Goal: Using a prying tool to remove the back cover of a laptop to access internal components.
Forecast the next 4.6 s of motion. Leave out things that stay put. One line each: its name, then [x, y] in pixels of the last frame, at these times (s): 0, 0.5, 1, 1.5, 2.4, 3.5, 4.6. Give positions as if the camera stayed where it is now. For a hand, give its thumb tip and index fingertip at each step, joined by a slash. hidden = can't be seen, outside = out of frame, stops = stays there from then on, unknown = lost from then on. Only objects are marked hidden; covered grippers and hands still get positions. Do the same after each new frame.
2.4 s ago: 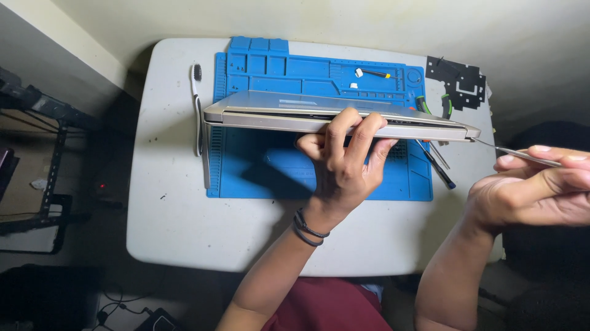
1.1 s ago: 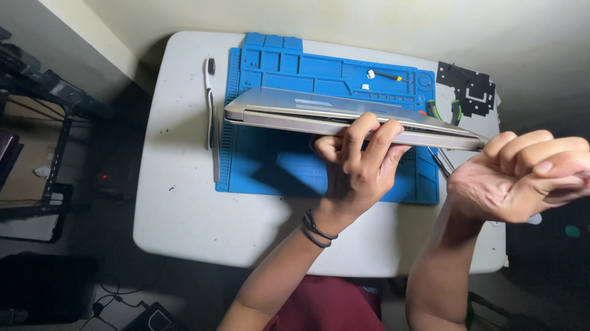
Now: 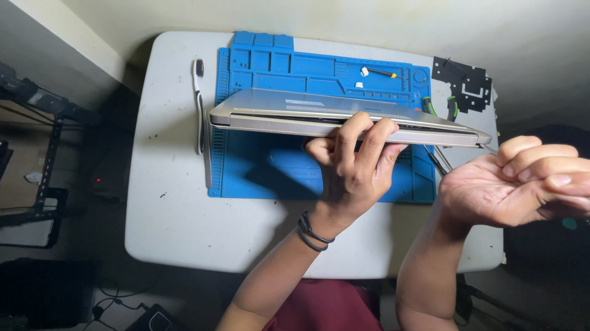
silver laptop: [345, 127] [346, 126] [345, 128] [345, 130] [327, 143] [328, 149] [333, 143]
silver laptop back cover: [339, 106] [340, 105] [340, 106] [340, 107] [323, 115] [325, 116] [330, 132]
metal prying tool: [542, 182] [545, 181] [542, 181] [474, 160] [418, 135] [426, 149] [419, 132]
left hand: [399, 141]/[393, 126] [400, 137]/[396, 127] [401, 141]/[395, 127] [401, 148]/[395, 129] [394, 156]/[385, 147] [199, 145]/[193, 125] [235, 139]/[261, 121]
right hand: [571, 182]/[544, 191] [565, 191]/[540, 176] [561, 193]/[542, 178] [470, 157]/[466, 151] [402, 144]/[398, 135] [399, 145]/[404, 144] [405, 134]/[411, 125]

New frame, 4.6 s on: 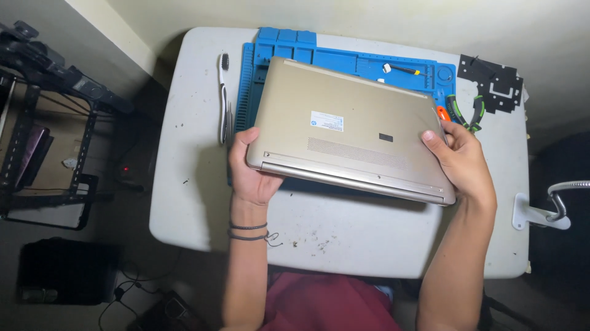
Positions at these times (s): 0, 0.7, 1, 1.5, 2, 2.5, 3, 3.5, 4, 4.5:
silver laptop: [352, 138] [365, 104] [367, 106] [373, 107] [374, 109] [372, 104] [369, 102] [372, 96] [365, 95] [365, 95]
silver laptop back cover: [350, 127] [363, 104] [365, 120] [370, 125] [371, 125] [369, 123] [367, 122] [370, 119] [364, 119] [364, 120]
metal prying tool: [442, 131] [459, 131] [462, 138] [466, 145] [468, 167] [465, 159] [475, 157] [453, 102] [418, 91] [422, 86]
left hand: [257, 129]/[283, 113] [263, 106]/[262, 121] [241, 107]/[242, 125] [297, 117]/[285, 94] [296, 123]/[287, 104] [325, 120]/[287, 104] [346, 116]/[330, 104] [345, 110]/[332, 103] stops
right hand: [427, 132]/[434, 124] [437, 127]/[473, 97] [438, 132]/[487, 121] [460, 137]/[501, 128] [451, 133]/[491, 109] [417, 129]/[482, 108] [426, 128]/[491, 110] [462, 90]/[465, 102] [414, 68]/[419, 90] [426, 63]/[428, 84]

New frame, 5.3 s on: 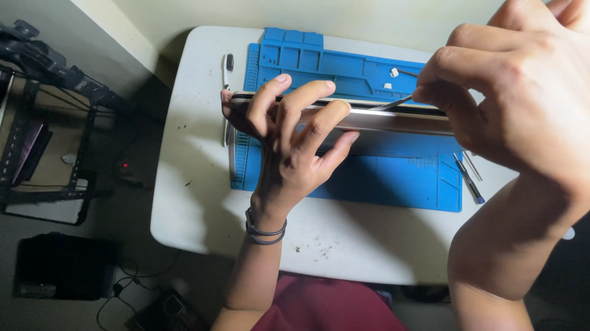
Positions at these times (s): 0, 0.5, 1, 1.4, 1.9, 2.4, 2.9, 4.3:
silver laptop: [373, 106] [387, 99] [387, 101] [383, 97] [386, 105] [386, 95] [374, 92] [381, 82]
silver laptop back cover: [371, 132] [381, 127] [383, 129] [378, 124] [379, 132] [381, 127] [376, 130] [377, 114]
metal prying tool: [415, 97] [418, 95] [401, 95] [399, 81] [374, 85] [353, 81] [339, 73] [461, 71]
left hand: [352, 121]/[344, 113] [348, 121]/[346, 104] [360, 121]/[346, 104] [350, 115]/[347, 98] [357, 126]/[341, 106] [353, 122]/[332, 105] [355, 125]/[336, 112] [437, 133]/[412, 99]
right hand: [428, 65]/[429, 95] [445, 56]/[434, 100] [396, 82]/[411, 92] [366, 71]/[381, 86] [349, 105]/[349, 100] [351, 88]/[347, 84] [358, 74]/[353, 73] [447, 85]/[433, 78]

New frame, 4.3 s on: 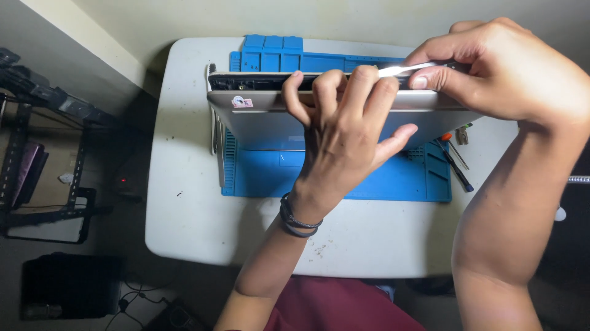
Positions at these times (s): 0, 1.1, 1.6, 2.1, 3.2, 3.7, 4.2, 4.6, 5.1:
silver laptop: [350, 81] [355, 86] [359, 83] [352, 107] [337, 137] [334, 144] stops
silver laptop back cover: [350, 112] [351, 125] [353, 120] [352, 106] [337, 132] [338, 131] [340, 130] [349, 91] [352, 58]
metal prying tool: [429, 64] [430, 62] [523, 70] hidden [420, 102] [423, 110] [434, 105] [456, 109] [435, 103]
left hand: [412, 126]/[380, 95] [201, 113]/[225, 89] [210, 118]/[217, 90] [217, 99]/[241, 78] [263, 111]/[247, 106] [270, 118]/[246, 105] [254, 121]/[249, 100] [247, 98]/[242, 78] [257, 89]/[240, 60]
right hand: [416, 79]/[404, 73] [415, 79]/[419, 69] [556, 82]/[517, 80] [484, 105]/[457, 91] [417, 112]/[414, 119] [419, 112]/[419, 117] [426, 114]/[420, 108] [433, 122]/[440, 105] [419, 113]/[434, 87]

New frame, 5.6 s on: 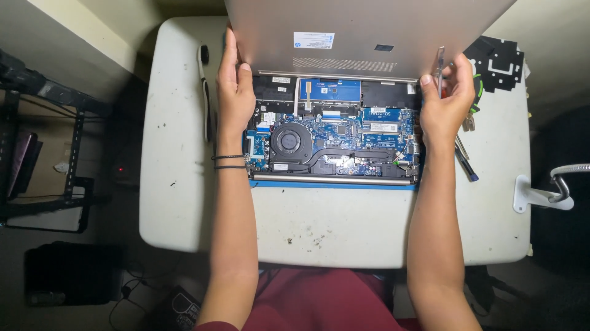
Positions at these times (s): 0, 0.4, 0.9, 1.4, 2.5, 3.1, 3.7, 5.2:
silver laptop back cover: [354, 28] [354, 22] [350, 23] [356, 35] [361, 20] [359, 16] outside outside
metal prying tool: [440, 77] [441, 77] [446, 76] [458, 88] [444, 81] [447, 75] [448, 52] [421, 54]
left hand: [242, 65]/[228, 29] [247, 68]/[229, 31] [239, 66]/[222, 35] [246, 75]/[230, 44] [250, 73]/[235, 36] [254, 70]/[238, 38] [250, 43]/[237, 12] [249, 54]/[242, 23]
right hand: [426, 77]/[452, 52] [428, 79]/[450, 61] [429, 78]/[450, 60] [436, 85]/[451, 64] [437, 85]/[451, 63] [438, 80]/[457, 58] [436, 62]/[453, 33] [417, 63]/[433, 46]

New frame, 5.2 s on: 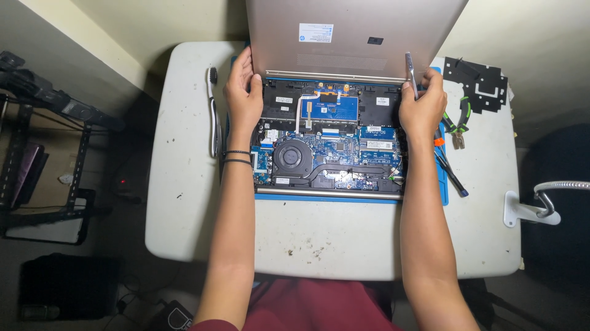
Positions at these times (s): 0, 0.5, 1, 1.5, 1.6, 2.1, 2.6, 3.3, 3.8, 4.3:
right hand: [409, 86]/[422, 72] [408, 85]/[423, 71] [407, 87]/[425, 73] [407, 87]/[425, 72] [406, 87]/[425, 73] [409, 86]/[423, 69] [410, 87]/[422, 69] [413, 86]/[427, 67] [419, 84]/[434, 64] [411, 87]/[427, 67]

